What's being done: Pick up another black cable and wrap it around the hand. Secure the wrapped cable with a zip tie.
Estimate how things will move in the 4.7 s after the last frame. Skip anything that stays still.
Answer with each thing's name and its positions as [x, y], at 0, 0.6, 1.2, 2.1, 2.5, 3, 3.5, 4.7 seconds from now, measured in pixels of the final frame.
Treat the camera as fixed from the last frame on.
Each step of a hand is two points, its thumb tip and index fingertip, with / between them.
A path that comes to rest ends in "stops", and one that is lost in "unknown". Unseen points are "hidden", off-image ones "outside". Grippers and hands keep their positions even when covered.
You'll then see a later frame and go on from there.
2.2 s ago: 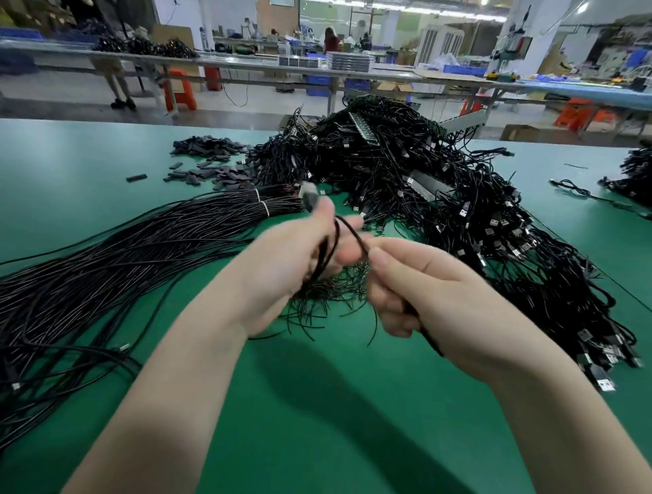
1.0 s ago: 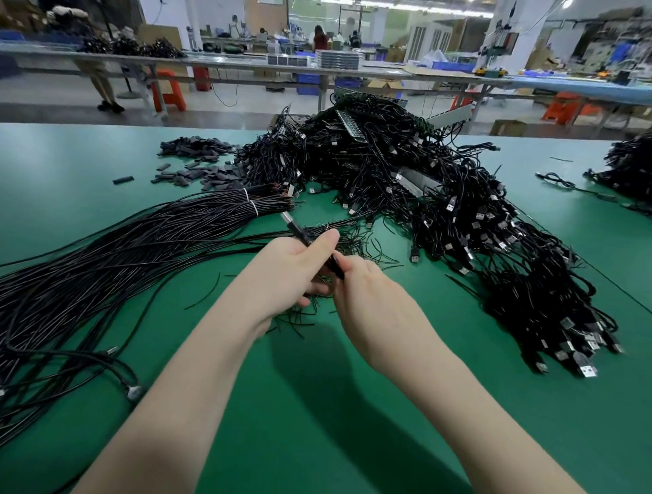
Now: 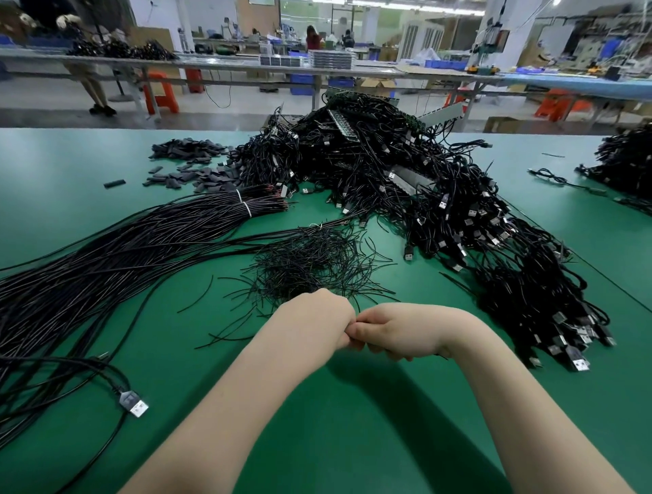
black USB cable: [354, 328] [282, 214] [279, 213] [293, 220] [303, 234] [342, 269] [401, 343] [351, 220]
black twist tie: hidden hidden hidden [369, 290] [376, 264] [354, 261] [373, 305] [360, 230]
left hand: [362, 338]/[346, 332] [279, 217]/[266, 247] [277, 215]/[260, 249] [290, 222]/[268, 254] [303, 243]/[278, 261] [353, 273]/[321, 288] [399, 342]/[358, 350] [345, 204]/[340, 261]
right hand: [343, 327]/[356, 349] [369, 292]/[373, 292] [383, 280]/[386, 286] [387, 289]/[376, 287] [379, 260]/[384, 263] [356, 259]/[359, 262] [390, 321]/[401, 328] [349, 245]/[348, 233]

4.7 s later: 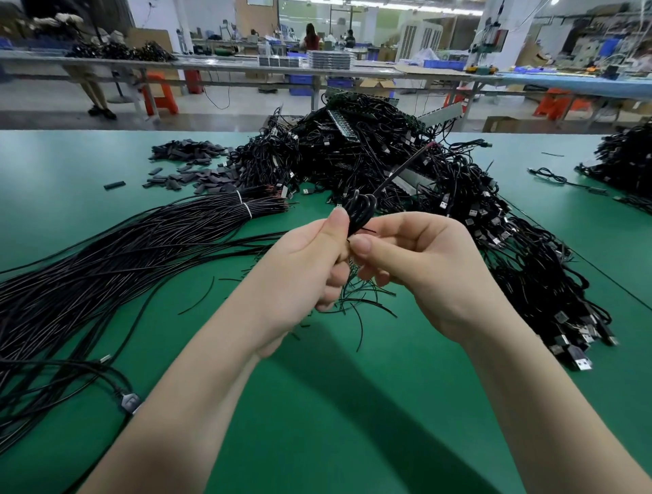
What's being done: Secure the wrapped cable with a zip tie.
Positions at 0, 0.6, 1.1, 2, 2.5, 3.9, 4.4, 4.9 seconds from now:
black USB cable: [354, 221] [352, 228] [339, 236] [338, 241] [334, 244] [310, 232] [323, 240] [333, 240]
black twist tie: [363, 231] [352, 241] [349, 240] [349, 245] [351, 238] [332, 229] [346, 236] [359, 234]
left hand: [347, 205]/[343, 261] [354, 222]/[347, 237] [352, 243]/[361, 222] [353, 254]/[350, 237] [354, 250]/[368, 239] [332, 226]/[340, 217] [341, 236]/[359, 222] [359, 236]/[367, 222]
right hand: [351, 245]/[351, 234] [351, 244]/[350, 251] [354, 246]/[345, 245] [355, 256]/[352, 253] [343, 248]/[348, 247] [343, 234]/[334, 240] [354, 232]/[350, 243] [357, 245]/[358, 243]

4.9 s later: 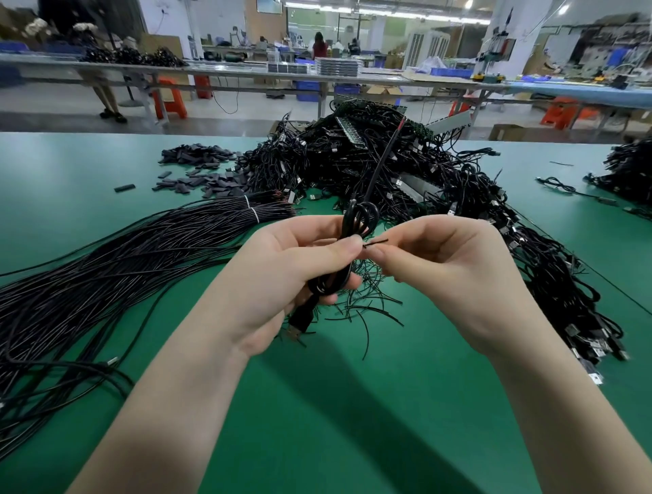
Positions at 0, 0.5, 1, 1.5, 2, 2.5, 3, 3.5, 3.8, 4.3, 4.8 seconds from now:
black USB cable: [344, 250] [360, 251] [340, 247] [345, 252] [343, 250] [370, 236] [366, 215] [342, 263] [371, 226] [357, 234] [360, 241]
black twist tie: [371, 243] [374, 255] [365, 237] [368, 243] [359, 243] [381, 233] [364, 237] [353, 241] [360, 238] [372, 233] [378, 229]
left hand: [371, 246]/[379, 232] [374, 256]/[386, 241] [360, 248]/[369, 229] [362, 261]/[371, 239] [362, 241]/[357, 207] [367, 256]/[373, 206] [362, 233]/[375, 217] [366, 248]/[350, 213] [369, 243]/[379, 220] [374, 229]/[366, 224] [357, 248]/[369, 194]
right hand: [368, 254]/[370, 253] [369, 256]/[379, 264] [360, 259]/[352, 253] [363, 260]/[358, 253] [367, 242]/[362, 242] [367, 244]/[371, 248] [358, 249]/[361, 247] [381, 236]/[364, 234] [373, 233]/[381, 236] [360, 243]/[368, 241] [369, 236]/[370, 239]

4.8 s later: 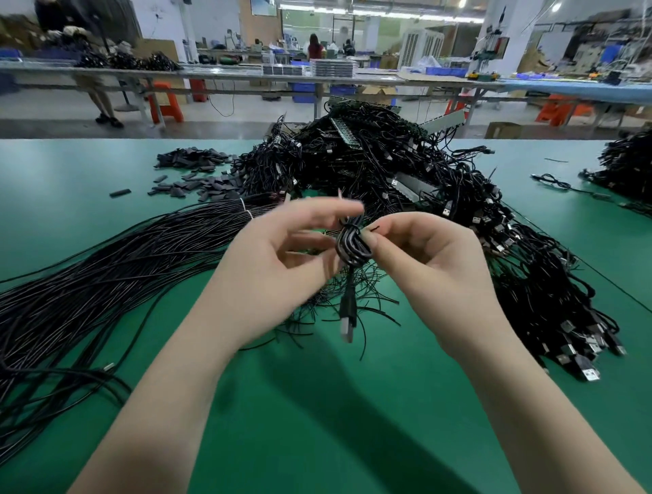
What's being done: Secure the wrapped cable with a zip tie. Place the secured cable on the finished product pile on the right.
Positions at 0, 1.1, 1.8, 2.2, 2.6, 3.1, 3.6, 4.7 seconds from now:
black USB cable: [352, 242] [334, 262] [328, 278] [334, 261] [338, 258] [592, 248] hidden hidden
black twist tie: [371, 230] hidden hidden [346, 246] [343, 254] hidden hidden hidden
left hand: [349, 249]/[360, 195] [352, 236]/[350, 236] [362, 264]/[373, 273] [346, 246]/[360, 258] [338, 252]/[351, 258] [251, 206]/[259, 185] [147, 290]/[145, 281] [142, 106]/[157, 88]
right hand: [362, 237]/[363, 240] [362, 241]/[349, 239] [351, 256]/[346, 233] [348, 250]/[362, 223] [347, 254]/[347, 197] [605, 247]/[598, 259] [590, 277]/[584, 287] outside

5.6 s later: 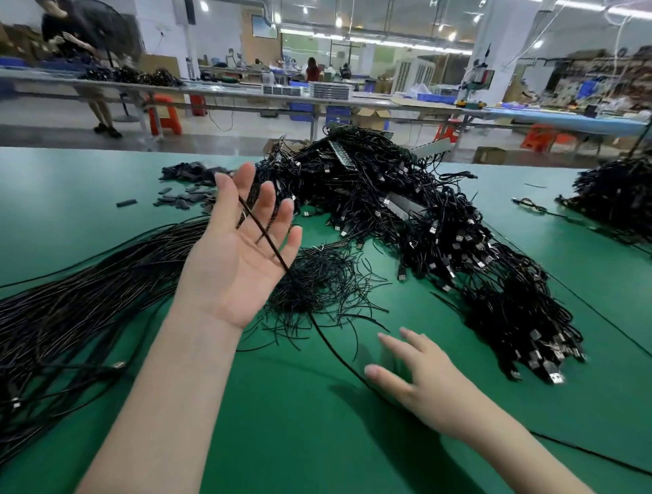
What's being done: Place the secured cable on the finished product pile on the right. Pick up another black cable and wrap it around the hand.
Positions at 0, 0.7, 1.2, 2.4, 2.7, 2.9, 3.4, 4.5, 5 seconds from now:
black USB cable: [314, 321] [307, 335] [333, 334] [302, 315] [330, 242] [316, 250] [322, 252] [316, 289] [269, 245]
left hand: [230, 171]/[261, 169] [267, 190]/[296, 186] [286, 195]/[322, 201] unknown
right hand: [366, 367]/[379, 336] [358, 294]/[345, 290] [303, 255]/[301, 295] [350, 263]/[356, 304] [348, 261]/[329, 287] [317, 292]/[304, 324] [319, 296]/[306, 325] [352, 246]/[353, 287] [310, 302]/[322, 339]

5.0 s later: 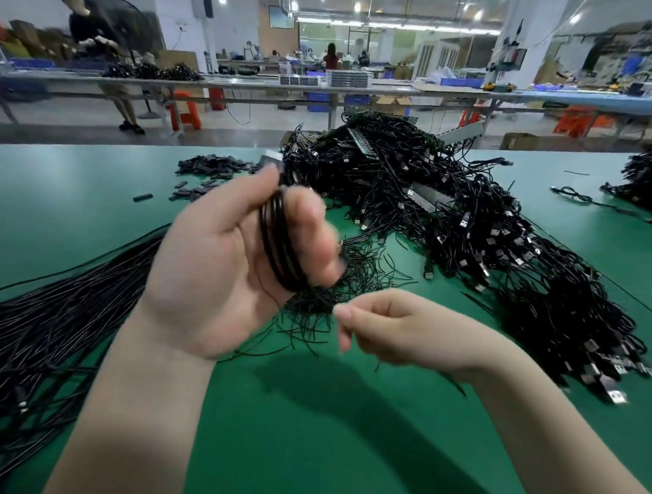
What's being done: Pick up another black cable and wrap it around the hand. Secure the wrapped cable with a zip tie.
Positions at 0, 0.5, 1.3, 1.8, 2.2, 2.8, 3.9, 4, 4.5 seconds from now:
black USB cable: [280, 244] [328, 268] [347, 270] [352, 263] [358, 302] [356, 336] [313, 219] [335, 232] [353, 272]
black twist tie: hidden hidden hidden hidden hidden hidden [371, 269] [366, 274] [359, 275]
left hand: [288, 173]/[326, 234] [332, 213]/[371, 244] [361, 218]/[392, 247] [344, 217]/[354, 271] [344, 310]/[394, 262] [352, 336]/[326, 353] [312, 229]/[312, 263] [331, 239]/[322, 271] [361, 269]/[329, 288]
right hand: [329, 309]/[343, 353] [368, 247]/[341, 267] [323, 301]/[346, 302] [343, 273]/[346, 286] [354, 292]/[353, 331] [348, 311]/[361, 342] [381, 271]/[373, 267] [373, 275]/[364, 271] [367, 267]/[360, 271]

